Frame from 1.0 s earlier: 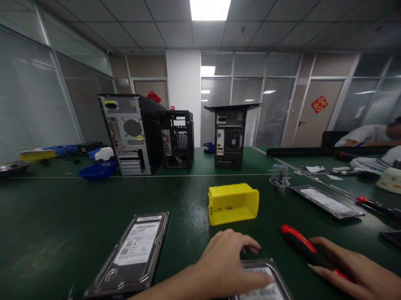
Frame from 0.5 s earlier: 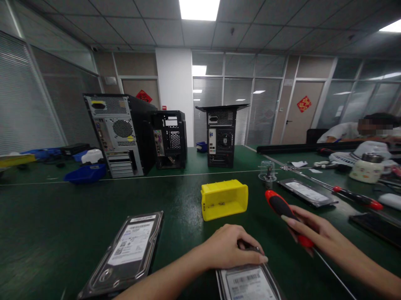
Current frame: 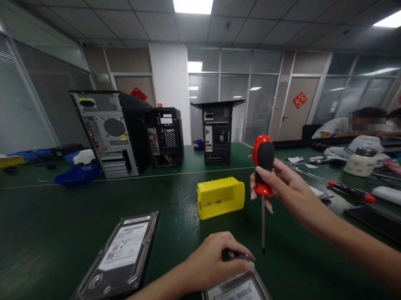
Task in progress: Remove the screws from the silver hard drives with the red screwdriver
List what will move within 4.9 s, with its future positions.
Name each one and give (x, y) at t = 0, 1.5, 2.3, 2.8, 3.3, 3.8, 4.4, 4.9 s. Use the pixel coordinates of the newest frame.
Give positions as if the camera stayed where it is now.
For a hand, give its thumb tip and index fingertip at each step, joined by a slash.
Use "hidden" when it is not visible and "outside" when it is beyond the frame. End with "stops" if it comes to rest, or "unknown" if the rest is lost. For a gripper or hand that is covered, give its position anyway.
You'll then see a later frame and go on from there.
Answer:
red and black screwdriver: (264, 183) (253, 196) (255, 201) (256, 201) (256, 203) stops
left hand: (254, 268)/(260, 262) (248, 252)/(258, 256) (247, 252)/(256, 257) stops
right hand: (258, 171)/(253, 170) (250, 186)/(247, 177) (246, 197)/(249, 176) (247, 198)/(267, 148) stops

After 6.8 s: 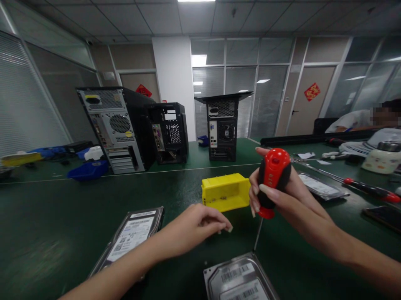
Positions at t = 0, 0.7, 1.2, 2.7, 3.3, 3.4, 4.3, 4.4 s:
left hand: (225, 227)/(235, 232) (207, 264)/(209, 268) (199, 253)/(204, 257) (209, 271)/(210, 259) (200, 273)/(212, 264) (200, 274)/(214, 265) (204, 271)/(206, 258) (202, 268)/(206, 257)
right hand: (266, 187)/(261, 153) (264, 188)/(257, 161) (263, 184)/(257, 160) (258, 188)/(255, 157) (256, 192)/(255, 163) (256, 194)/(254, 162) (259, 189)/(255, 160) (257, 191)/(254, 161)

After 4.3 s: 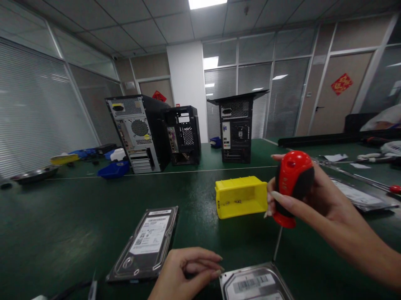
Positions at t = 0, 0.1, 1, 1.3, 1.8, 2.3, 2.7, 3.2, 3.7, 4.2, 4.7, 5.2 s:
left hand: (220, 274)/(222, 261) (218, 270)/(222, 260) (211, 284)/(212, 289) (212, 281)/(212, 286) (211, 279)/(216, 279) (205, 273)/(213, 273) (209, 274)/(217, 275) (221, 279)/(227, 269) (224, 274)/(230, 273) (219, 273)/(223, 277) (218, 278)/(227, 275) (225, 275)/(227, 279)
right hand: (280, 194)/(274, 162) (278, 195)/(274, 163) (275, 194)/(273, 159) (277, 197)/(274, 161) (277, 197)/(275, 160) (278, 199)/(274, 161) (277, 196)/(275, 162) (282, 194)/(298, 147) (282, 194)/(297, 145) (280, 197)/(294, 146) stops

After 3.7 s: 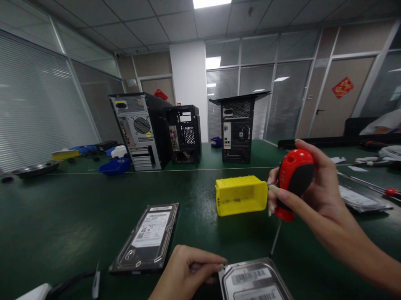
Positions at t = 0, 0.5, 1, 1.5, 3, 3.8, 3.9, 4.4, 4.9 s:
left hand: (223, 267)/(229, 266) (218, 266)/(222, 269) (217, 270)/(225, 267) (224, 267)/(226, 272) (223, 272)/(237, 269) (214, 266)/(225, 269) (214, 269)/(227, 270) (217, 271)/(231, 274) (222, 270)/(236, 275)

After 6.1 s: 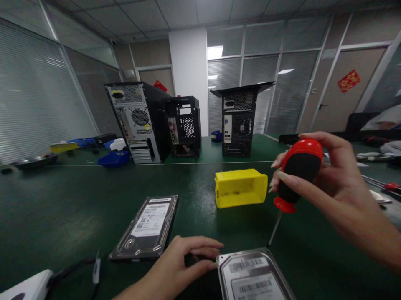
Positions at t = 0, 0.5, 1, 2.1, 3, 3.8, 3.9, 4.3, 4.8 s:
red and black screwdriver: (288, 195) (293, 194) (295, 197) (299, 196) (289, 193) (293, 193) (291, 191) (291, 192) (285, 191)
left hand: (217, 265)/(224, 247) (218, 263)/(223, 251) (281, 278)/(273, 248) (271, 256)/(273, 253) (268, 255)/(272, 250) (264, 257)/(272, 247) stops
right hand: (284, 176)/(299, 139) (300, 170)/(308, 136) (287, 178)/(298, 136) (295, 169)/(304, 147) (300, 154)/(286, 136) (283, 135)/(268, 137) (279, 148)/(269, 149) (296, 166)/(270, 152) (267, 164)/(272, 167)

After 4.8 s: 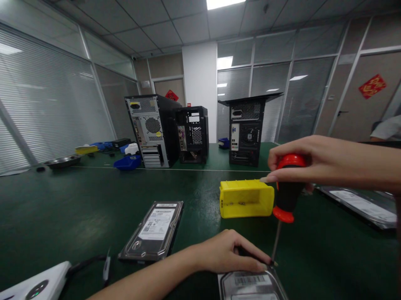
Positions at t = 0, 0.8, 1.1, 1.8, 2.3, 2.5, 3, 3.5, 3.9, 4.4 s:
red and black screwdriver: (285, 207) (280, 209) (281, 209) (281, 209) (284, 207) (282, 213) (248, 201) (237, 211) stops
left hand: (266, 272)/(276, 265) (265, 272)/(277, 266) (264, 273)/(278, 266) (263, 271)/(276, 264) (239, 246)/(251, 252) (217, 285)/(221, 257) (215, 273)/(224, 269) (217, 274)/(225, 271) (215, 272)/(224, 276) (215, 273)/(224, 276)
right hand: (266, 179)/(273, 182) (267, 173)/(275, 180) (263, 172)/(272, 184) (268, 190)/(272, 183) (264, 175)/(264, 176) (263, 187)/(247, 176) (241, 169)/(244, 174) (223, 186)/(227, 188) (225, 185)/(228, 188) (222, 183)/(226, 186)

